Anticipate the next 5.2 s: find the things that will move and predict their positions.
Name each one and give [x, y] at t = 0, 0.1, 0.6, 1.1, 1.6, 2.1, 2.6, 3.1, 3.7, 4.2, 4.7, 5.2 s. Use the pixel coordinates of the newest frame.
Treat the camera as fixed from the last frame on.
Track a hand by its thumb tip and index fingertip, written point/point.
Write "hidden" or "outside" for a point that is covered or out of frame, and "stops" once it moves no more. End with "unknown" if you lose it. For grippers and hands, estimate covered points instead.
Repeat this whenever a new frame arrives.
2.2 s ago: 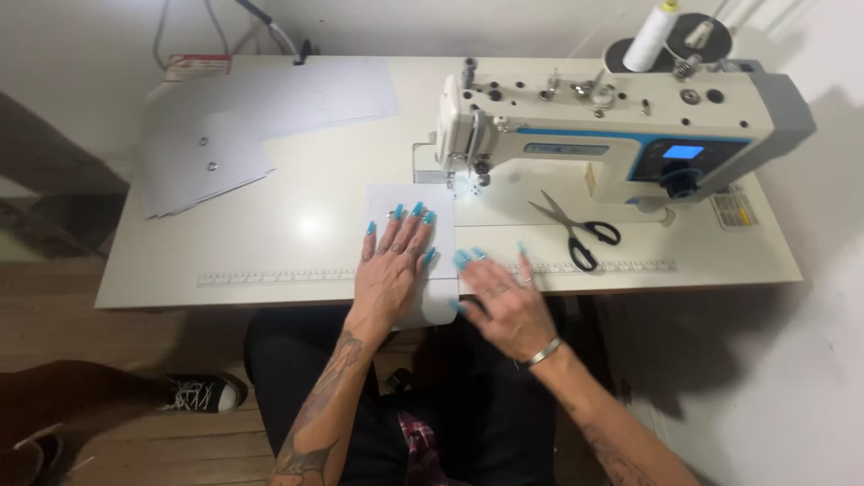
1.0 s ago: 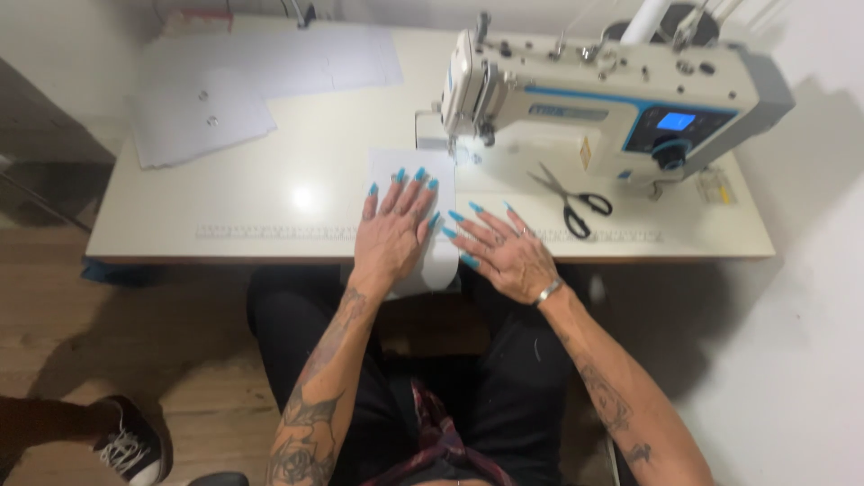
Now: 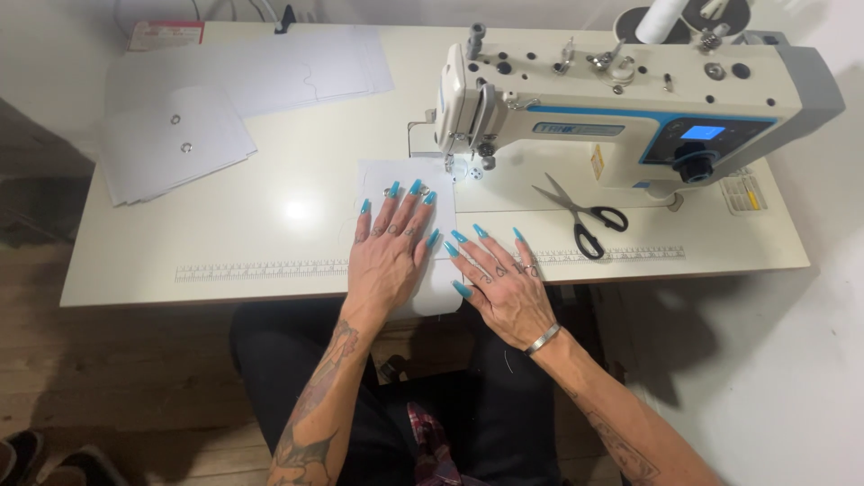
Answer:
white fabric panel with two metal eyelets: [410, 251] [409, 249] [410, 240] [411, 227] [412, 217] [411, 208] [416, 198] [409, 194] stops
left hand: [434, 236]/[429, 201] [433, 233]/[430, 198] [429, 220]/[426, 187] [434, 205]/[431, 171] [429, 195]/[425, 164] [427, 181]/[426, 150] [428, 168]/[427, 139] [432, 154]/[430, 126] [427, 152]/[426, 122] [426, 147]/[425, 119] [425, 149]/[426, 118] [422, 153]/[425, 122]
right hand: [460, 290]/[450, 255] [458, 286]/[447, 252] [460, 269]/[449, 241] [458, 252]/[451, 228] [452, 237]/[450, 214] [450, 221]/[448, 200] [448, 208]/[448, 187] [556, 275]/[564, 249] [639, 210]/[653, 192] [644, 210]/[651, 194] [640, 205]/[640, 217] [634, 214]/[656, 197]

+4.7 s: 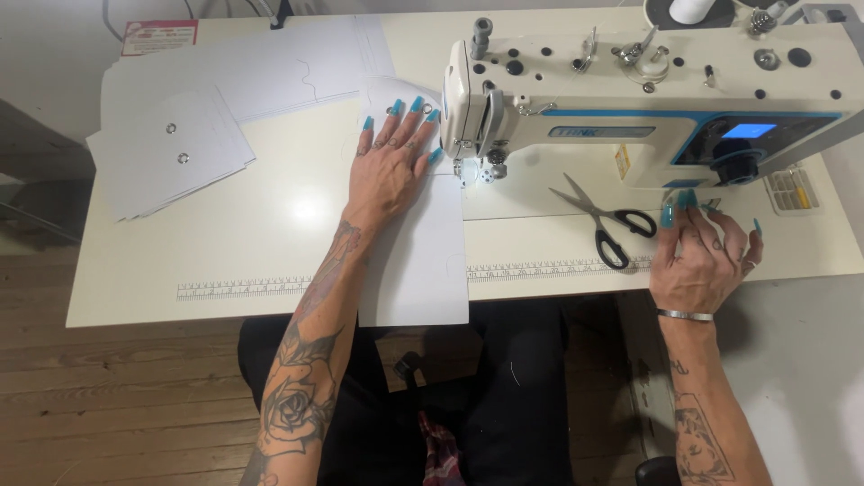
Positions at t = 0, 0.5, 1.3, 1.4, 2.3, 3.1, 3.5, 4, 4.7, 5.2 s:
white fabric panel with two metal eyelets: [413, 193] [414, 196] [413, 199] [412, 199] [414, 197] [422, 193] [411, 191] [395, 211] [398, 260] [404, 249]
black-handled scissors: [598, 213] [598, 213] [598, 213] [598, 213] [598, 213] [598, 213] [598, 213] [598, 213] [620, 236] [616, 237]
left hand: [433, 151]/[434, 116] [430, 155]/[432, 120] [430, 160]/[434, 124] [433, 160]/[434, 124] [434, 156]/[431, 119] [432, 148]/[433, 111] [431, 143]/[429, 104] [408, 166]/[400, 123] [401, 239]/[380, 203] [402, 188]/[356, 135]
right hand: [675, 209]/[675, 222] [669, 222]/[694, 201] [675, 215]/[673, 220] [674, 225]/[696, 201] [671, 230]/[694, 206] [671, 245]/[697, 227] [669, 295]/[688, 273] [656, 283]/[664, 248] [662, 281]/[663, 248] [649, 271]/[655, 238]

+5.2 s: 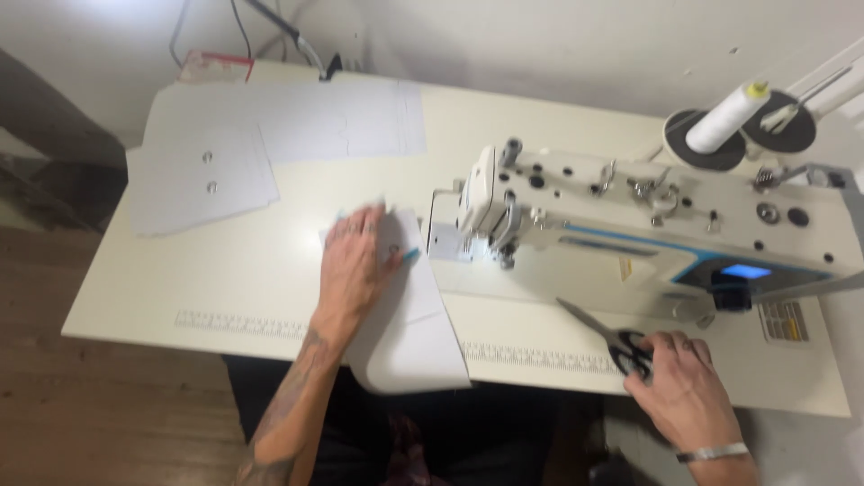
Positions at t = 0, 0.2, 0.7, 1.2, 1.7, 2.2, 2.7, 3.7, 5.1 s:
white fabric panel with two metal eyelets: [402, 313] [428, 335] [449, 328] [407, 316] [394, 323] [377, 319] [362, 329] [358, 355] [358, 355]
black-handled scissors: [609, 336] [609, 343] [504, 350] [532, 339] [482, 305] [457, 297] [476, 308] [417, 382] [399, 315]
left hand: [411, 256]/[377, 200] [391, 263]/[376, 255] [396, 276]/[392, 291] [335, 295]/[338, 294] [316, 309]/[320, 306] [304, 292]/[308, 295] [300, 293]/[304, 300] [305, 245]/[303, 240] [340, 264]/[337, 264]
right hand: [636, 378]/[646, 345] [641, 376]/[645, 353] [512, 396]/[533, 373] [537, 354]/[545, 357] [485, 325]/[505, 322] [463, 319]/[481, 311] [488, 340]/[481, 314] [437, 414]/[431, 373] [401, 350]/[438, 325]

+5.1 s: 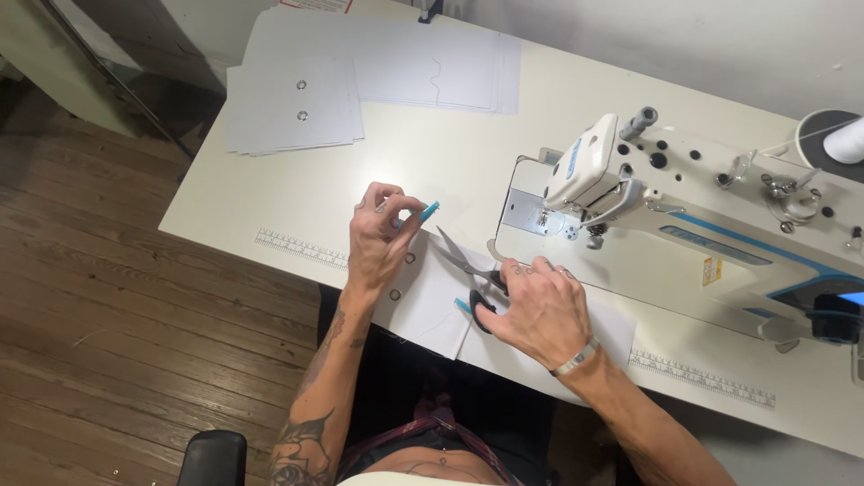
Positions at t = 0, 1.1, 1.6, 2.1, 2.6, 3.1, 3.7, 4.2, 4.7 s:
black-handled scissors: [473, 271] [415, 228] [409, 225] [503, 251] [421, 268] [381, 235] [454, 253] [419, 271] [398, 259]
left hand: [425, 209]/[423, 208] [394, 165]/[389, 161] [411, 150]/[407, 145] [224, 196]/[182, 165] [392, 205]/[376, 221] [350, 182]/[344, 205] [362, 219]/[360, 178] [369, 258]/[373, 220] [353, 265]/[359, 230]
right hand: [471, 305]/[512, 288] [410, 260]/[456, 245] [402, 254]/[450, 222] [495, 286]/[524, 289] [437, 275]/[421, 317] [400, 240]/[377, 279] [472, 261]/[467, 288] [436, 279]/[424, 318] [408, 268]/[404, 297]

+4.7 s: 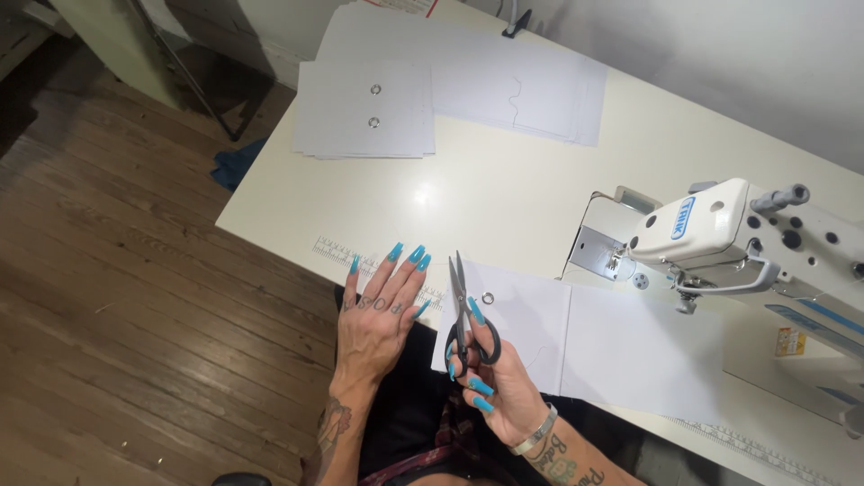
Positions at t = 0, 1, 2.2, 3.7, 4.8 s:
black-handled scissors: [463, 305] [535, 325] [446, 359] [445, 421] [434, 370]
left hand: [416, 306]/[423, 267] [446, 323]/[450, 275] [413, 327]/[421, 293] [385, 330]/[387, 345] [399, 327]/[407, 352]
right hand: [475, 318]/[466, 347] [545, 340]/[526, 366] [447, 367]/[439, 402] [451, 432]/[447, 476] [434, 397]/[429, 411]

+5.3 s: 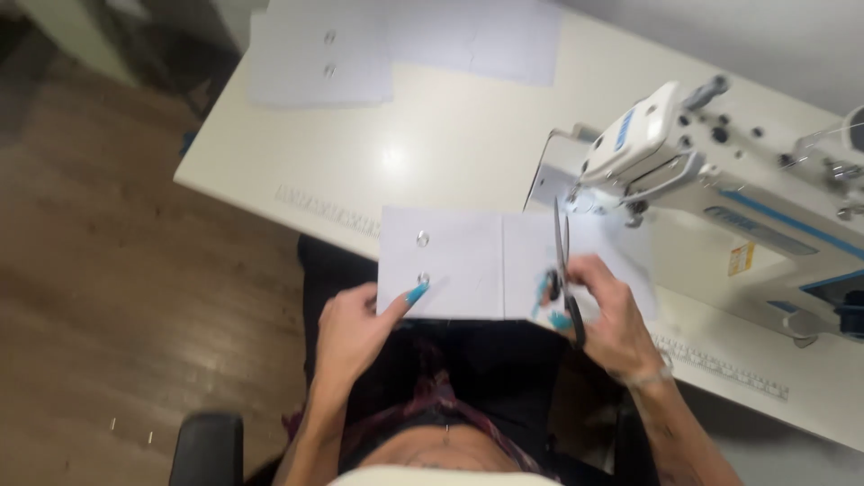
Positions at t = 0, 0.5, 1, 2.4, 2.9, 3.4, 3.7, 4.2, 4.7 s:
white fabric panel with two metal eyelets: [505, 266] [470, 253] [434, 247] stops
black-handled scissors: [563, 273] [512, 226] [432, 179] [334, 265] [436, 182] [437, 155] [493, 316] [469, 313] [459, 302]
left hand: [414, 297]/[387, 322] [371, 260]/[371, 291] [258, 301]/[281, 303] [164, 316]/[194, 316] [419, 280]/[435, 316] [371, 336]/[373, 367] [366, 331]/[366, 368] [370, 335]/[371, 373] [368, 342]/[367, 377]
right hand: [536, 325]/[547, 287] [489, 271]/[482, 253] [403, 207]/[425, 196] [332, 271]/[354, 302] [431, 217]/[420, 215] [428, 184]/[419, 190] [504, 341]/[524, 351] [469, 335]/[493, 335] [459, 323]/[486, 318]

